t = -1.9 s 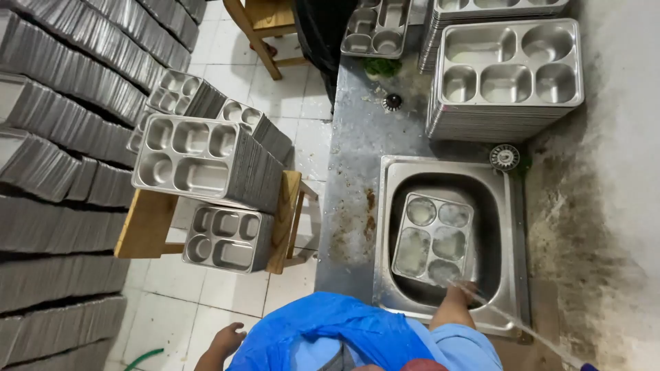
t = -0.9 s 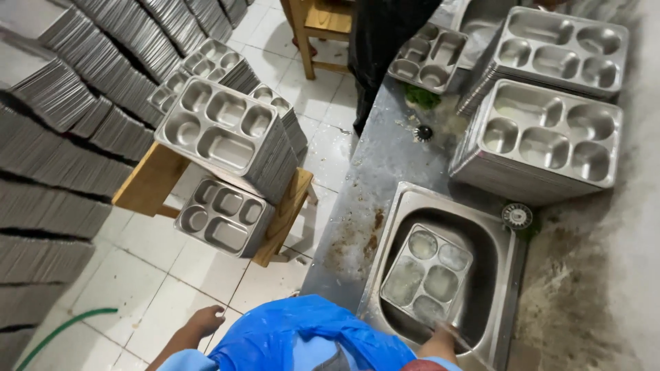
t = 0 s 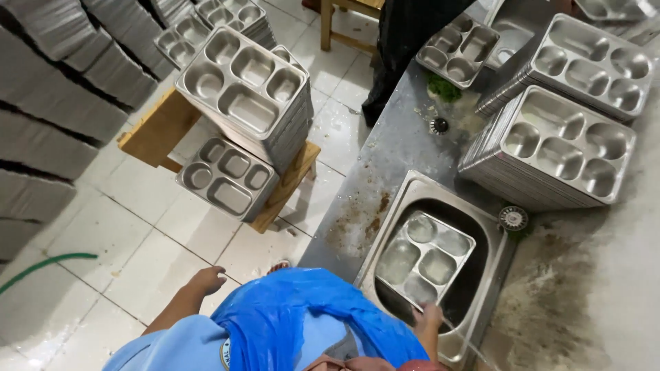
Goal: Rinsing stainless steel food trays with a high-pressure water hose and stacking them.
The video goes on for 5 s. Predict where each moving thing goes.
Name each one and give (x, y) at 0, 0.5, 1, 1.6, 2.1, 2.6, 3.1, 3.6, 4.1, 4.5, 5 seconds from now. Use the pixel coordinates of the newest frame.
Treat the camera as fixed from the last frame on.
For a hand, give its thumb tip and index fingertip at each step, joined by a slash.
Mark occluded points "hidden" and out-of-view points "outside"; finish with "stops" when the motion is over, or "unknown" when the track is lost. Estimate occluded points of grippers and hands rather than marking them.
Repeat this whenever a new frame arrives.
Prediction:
stainless steel five-compartment tray: (425, 262) (422, 261) (444, 294) (456, 312) (433, 293) (444, 287) (434, 321) (443, 329) (454, 361) (431, 370) (447, 338)
left hand: (227, 278)/(226, 270) (208, 282)/(206, 275) (302, 235)/(311, 226) (433, 287)/(435, 287) (390, 257)/(389, 267) (391, 262)/(395, 281) (394, 275)/(393, 291) (410, 271)/(408, 264) (428, 328)/(438, 313) (431, 308)/(430, 303) (452, 337)/(454, 329)
right hand: (422, 302)/(427, 300) (434, 299)/(437, 300) (437, 341)/(435, 343) (494, 358)/(475, 350) (474, 350)/(475, 345) (464, 351)/(467, 352) outside outside outside outside outside

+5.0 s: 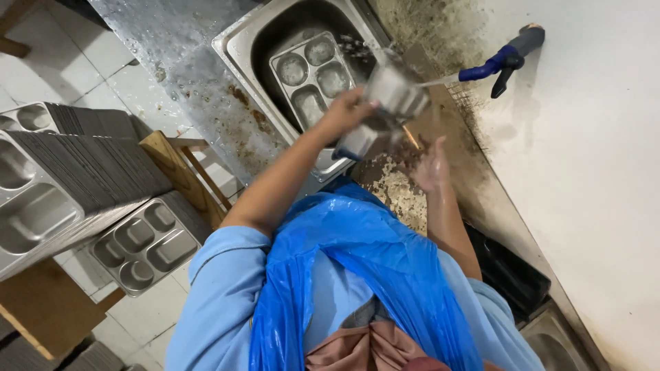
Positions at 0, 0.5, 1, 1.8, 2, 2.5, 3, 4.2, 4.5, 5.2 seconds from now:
stainless steel five-compartment tray: (382, 108) (373, 76) (398, 87) (379, 113) (361, 114) (202, 202) (147, 242) stops
left hand: (380, 104)/(378, 95) (373, 136)/(383, 122) (353, 146)/(359, 140) (371, 158)/(371, 147) (339, 146)/(337, 139) (154, 251)/(157, 245) (204, 252)/(180, 254) (253, 281)/(248, 281) (257, 288)/(251, 290) (255, 267)/(248, 267)
right hand: (445, 129)/(416, 125) (404, 127)/(425, 108) (412, 146)/(436, 124) (413, 142)/(418, 119) (401, 113)/(383, 113) (312, 130)/(305, 128) (297, 135)/(290, 135) (351, 109)/(367, 98) (359, 105)/(367, 106) (356, 93)/(358, 89)

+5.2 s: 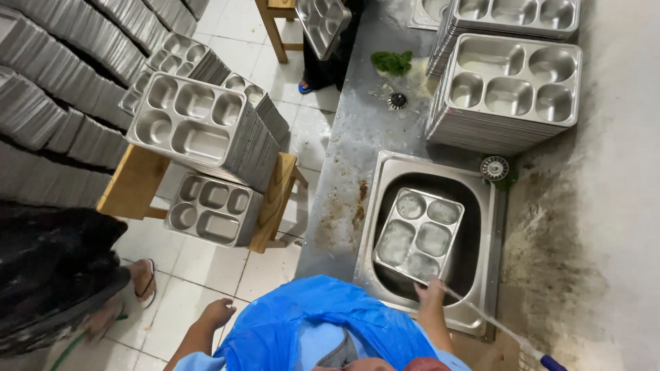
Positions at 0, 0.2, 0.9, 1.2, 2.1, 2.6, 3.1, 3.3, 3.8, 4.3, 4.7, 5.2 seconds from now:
stainless steel five-compartment tray: (419, 236) (421, 233) (434, 223) (439, 223) (448, 268) (421, 274) (431, 284) (446, 296) (490, 290) (492, 322) (478, 301) (465, 336)
left hand: (237, 307)/(233, 300) (239, 305)/(234, 299) (219, 316)/(215, 310) (219, 319)/(215, 312) (229, 297)/(228, 289) (232, 297)/(231, 290) (236, 288)/(236, 282) (232, 290)/(232, 285) (239, 284)/(239, 277) (232, 294)/(231, 288) (243, 280)/(244, 274) (232, 291)/(232, 286)
right hand: (430, 273)/(434, 272) (432, 269)/(435, 269) (431, 245)/(436, 256) (439, 249)/(453, 260) (461, 302)/(470, 308) (444, 305)/(448, 315) (450, 317)/(461, 322) (464, 320)/(469, 333) (483, 315)/(484, 310) (473, 356)/(467, 358) (456, 343)/(450, 350) outside

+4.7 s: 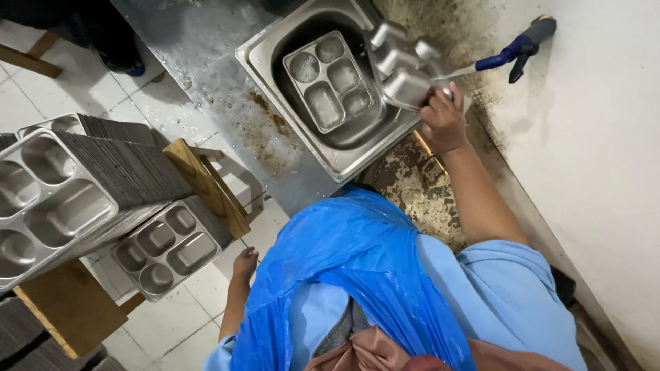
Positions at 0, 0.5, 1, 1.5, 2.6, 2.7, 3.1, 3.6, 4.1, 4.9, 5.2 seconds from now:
stainless steel five-compartment tray: (415, 74) (428, 106) (444, 106) (320, 93) (164, 247) stops
left hand: (257, 249)/(253, 246) (259, 265)/(255, 262) (250, 237)/(248, 230) (281, 183)/(283, 176) (215, 266)/(209, 271) (239, 272)/(235, 273) (282, 307)/(276, 309) (274, 296)/(266, 295) (274, 286)/(266, 285) (275, 288)/(268, 287) (275, 281)/(270, 280)
right hand: (426, 108)/(427, 117) (444, 148)/(446, 158) (459, 151)/(456, 164) (346, 146)/(359, 149) (345, 125)/(346, 126) (362, 107)/(364, 112) (378, 88)/(379, 92) (372, 100)/(379, 92) (361, 92)/(374, 92) (361, 86)/(370, 90) (347, 81)/(355, 88)

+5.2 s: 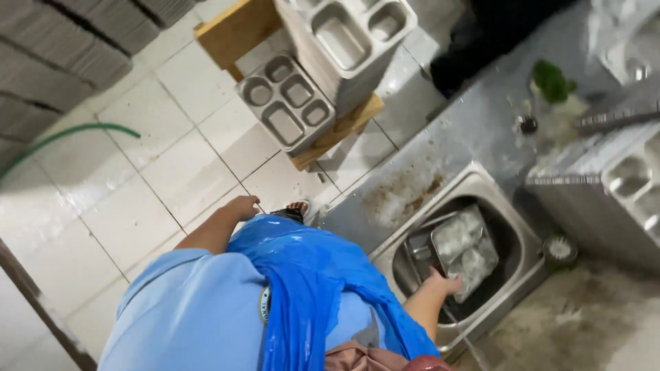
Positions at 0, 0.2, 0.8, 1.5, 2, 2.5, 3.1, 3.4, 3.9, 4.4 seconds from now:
stainless steel five-compartment tray: (464, 250) (469, 251) (504, 300) (483, 308) (471, 311) (474, 325) (491, 340) (477, 363) (458, 367) outside
left hand: (261, 209)/(259, 202) (255, 212)/(253, 205) (236, 211)/(234, 206) (248, 200)/(246, 193) (266, 192)/(266, 184) (285, 191)/(286, 184) (275, 193)/(274, 185) (290, 186)/(290, 179) stops
right hand: (464, 271)/(454, 276) (462, 255)/(456, 261) (495, 306)/(519, 341) (482, 337)/(489, 355) (471, 352)/(485, 370) (484, 352)/(496, 365) outside outside outside outside

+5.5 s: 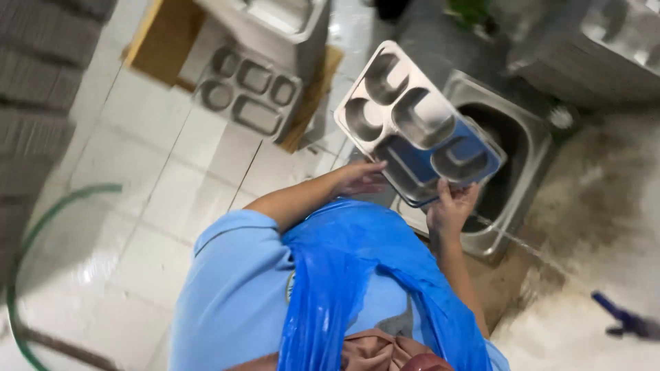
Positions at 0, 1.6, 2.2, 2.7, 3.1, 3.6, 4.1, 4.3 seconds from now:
stainless steel five-compartment tray: (418, 126) (251, 91) stops
stainless steel five-compartment tray: hidden (458, 169) (458, 165) (466, 164) (493, 157) (512, 165) (504, 208) (491, 213)
left hand: (386, 164)/(384, 167) (265, 201)/(256, 194) (269, 209)/(261, 202) (281, 198)/(273, 190) (282, 194)/(275, 186) (276, 196)/(270, 188) (269, 194)/(263, 186) (279, 179)/(275, 171)
right hand: (442, 178)/(455, 174) (472, 199)/(470, 201) (446, 198)/(461, 211) (460, 199)/(466, 208) (504, 187)/(493, 187) (510, 180)/(513, 188) (497, 239)/(498, 235) (483, 245)/(481, 242)

